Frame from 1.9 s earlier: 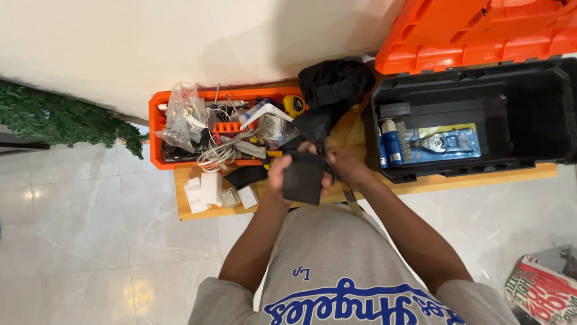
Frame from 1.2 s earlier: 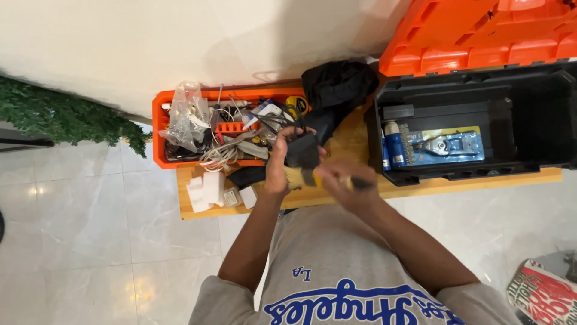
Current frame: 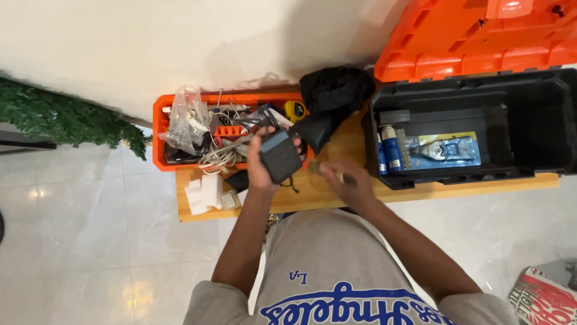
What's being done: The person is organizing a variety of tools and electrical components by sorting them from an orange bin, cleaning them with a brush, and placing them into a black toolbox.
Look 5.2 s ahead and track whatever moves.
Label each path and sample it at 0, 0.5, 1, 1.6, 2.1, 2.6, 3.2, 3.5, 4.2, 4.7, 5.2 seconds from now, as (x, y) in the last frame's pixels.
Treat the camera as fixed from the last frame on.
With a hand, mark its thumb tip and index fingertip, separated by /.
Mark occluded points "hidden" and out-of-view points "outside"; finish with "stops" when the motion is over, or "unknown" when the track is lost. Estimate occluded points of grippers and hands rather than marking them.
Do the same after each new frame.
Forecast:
black foot pedal with cable: (280, 156) (279, 182) (302, 182) (305, 188) (287, 187) (269, 187) (282, 175) (324, 177) (321, 180) (377, 177) (401, 186)
yellow and black paintbrush: (334, 173) (348, 145) (347, 153) stops
left hand: (257, 136)/(272, 129) (260, 151)/(284, 156) (290, 160)/(315, 132) (314, 172)/(322, 145) (289, 150)/(319, 160) (252, 146)/(265, 174) (310, 148)/(327, 150) (329, 147)/(353, 156) (344, 156)/(352, 165) (387, 156)/(395, 149) (403, 154)/(418, 161)
right hand: (317, 173)/(323, 169) (336, 154)/(342, 144) (353, 135)/(366, 109) (356, 142)/(354, 125) (353, 158)/(350, 135) (354, 162)/(350, 157) (373, 211)/(358, 198) (364, 123)/(359, 120) (476, 163)/(484, 160) (440, 226)/(441, 232) (438, 137)/(424, 157)

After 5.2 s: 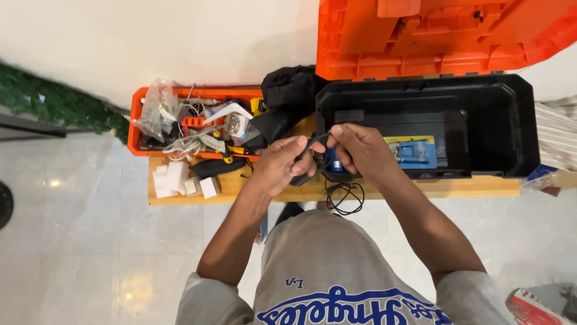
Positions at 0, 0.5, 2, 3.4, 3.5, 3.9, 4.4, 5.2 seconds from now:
black foot pedal with cable: (305, 170) (267, 168) (291, 166) (296, 163) (288, 154) (301, 154) (300, 170) (266, 141)
left hand: (303, 138)/(322, 147) (245, 121)/(260, 137) (258, 127)/(283, 116) (240, 127)/(268, 111) (232, 121)/(254, 105) (290, 136)/(303, 114) (249, 139)/(284, 127) (198, 110)/(224, 93)
right hand: (339, 126)/(329, 145) (356, 135)/(365, 128) (396, 141)/(400, 142) (402, 126)/(402, 116) (396, 139)/(392, 133) (360, 181)/(350, 194) (352, 148)/(345, 146) (408, 145)/(409, 137)

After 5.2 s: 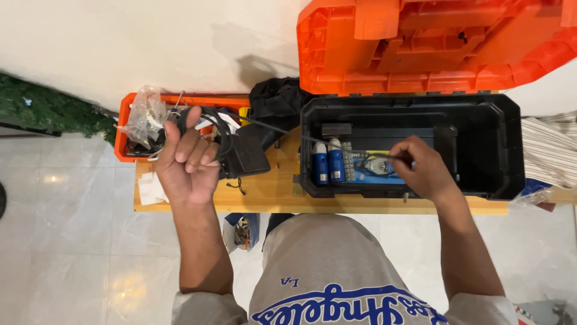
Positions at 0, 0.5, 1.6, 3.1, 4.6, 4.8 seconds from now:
black foot pedal with cable: (243, 155) (240, 153) (273, 179) (248, 169) (309, 197) (308, 197)
left hand: (170, 125)/(196, 108) (163, 125)/(186, 107) (234, 141)/(261, 133) (213, 143)/(236, 125) (296, 180)/(312, 191) (287, 176)/(304, 189)
right hand: (392, 161)/(393, 153) (408, 155)/(403, 153) (341, 157)/(339, 140) (351, 177)/(344, 174) (318, 151)/(317, 146) (336, 131)/(332, 120)

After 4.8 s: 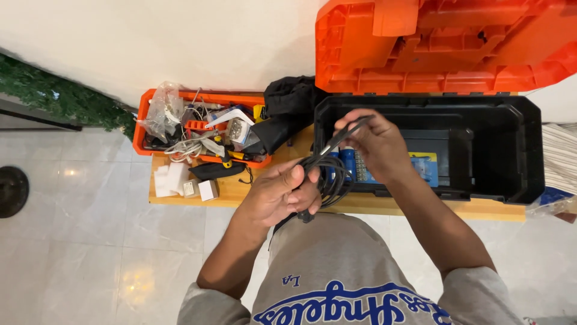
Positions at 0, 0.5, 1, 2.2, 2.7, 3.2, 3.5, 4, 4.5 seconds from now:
black foot pedal with cable: (320, 190) (322, 183) (319, 166) (310, 127) (309, 128) (313, 141) (316, 136) (348, 144) (345, 144)
left hand: (301, 167)/(316, 180) (308, 158)/(323, 169) (307, 146)/(320, 150) (300, 117)/(306, 116) (289, 123)/(296, 120) (300, 127)/(307, 125) (300, 127)/(306, 122) (331, 126)/(339, 120) (317, 118)/(327, 115)
right hand: (350, 126)/(346, 116) (331, 146)/(322, 138) (317, 169)/(311, 151) (306, 157)/(300, 152) (320, 142)/(320, 138) (307, 155)/(302, 157) (331, 145)/(337, 132) (376, 101)/(375, 104) (360, 146)/(356, 130)

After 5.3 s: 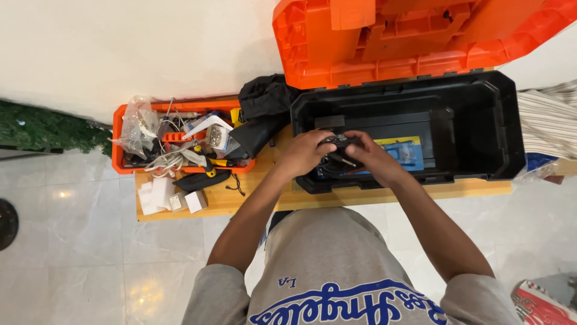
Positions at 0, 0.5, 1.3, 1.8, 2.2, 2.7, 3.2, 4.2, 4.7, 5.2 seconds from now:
black foot pedal with cable: (337, 153) (351, 149) (367, 126) (365, 122) stops
left hand: (338, 144)/(336, 132) (354, 138)/(351, 122) (312, 142)/(311, 126) (317, 145)/(319, 135) (346, 162)/(346, 149) (355, 145)/(357, 134) (331, 118)/(336, 114) (281, 152)/(276, 160) (251, 174)/(255, 175) (191, 143)/(194, 150)
right hand: (346, 146)/(346, 134) (361, 146)/(363, 134) (372, 126)/(377, 114) (370, 127)/(371, 108) (367, 132)/(381, 116) (362, 133)/(383, 115) (359, 126)/(374, 118) (363, 125)/(373, 141) (296, 156)/(302, 167) (253, 169)/(261, 175)

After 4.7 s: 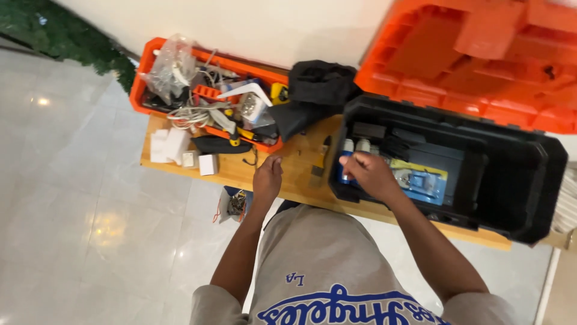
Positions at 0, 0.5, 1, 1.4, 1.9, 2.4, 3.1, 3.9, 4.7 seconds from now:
yellow and black paintbrush: (321, 161) (321, 161) (321, 161) (321, 161) (321, 161) (321, 161) (321, 161) (324, 150) (283, 176)
small black drawstring pouch: (221, 145) (221, 145) (221, 145) (221, 145) (213, 144) (229, 148) (276, 171) (254, 173) (256, 141)
left hand: (278, 159)/(280, 160) (230, 109)/(229, 116) (230, 99)/(226, 89) (199, 80)/(201, 82) (238, 150)/(229, 146) (230, 157)/(232, 144) (256, 156)/(253, 161) (239, 167)/(247, 168) (246, 165)/(246, 137)
right hand: (343, 161)/(345, 174) (292, 159)/(296, 167) (274, 165)/(277, 165) (270, 158)/(272, 159) (252, 157)/(255, 156) (256, 165)/(258, 159) (288, 178)/(286, 184) (305, 161)/(312, 144) (273, 175)/(274, 167)

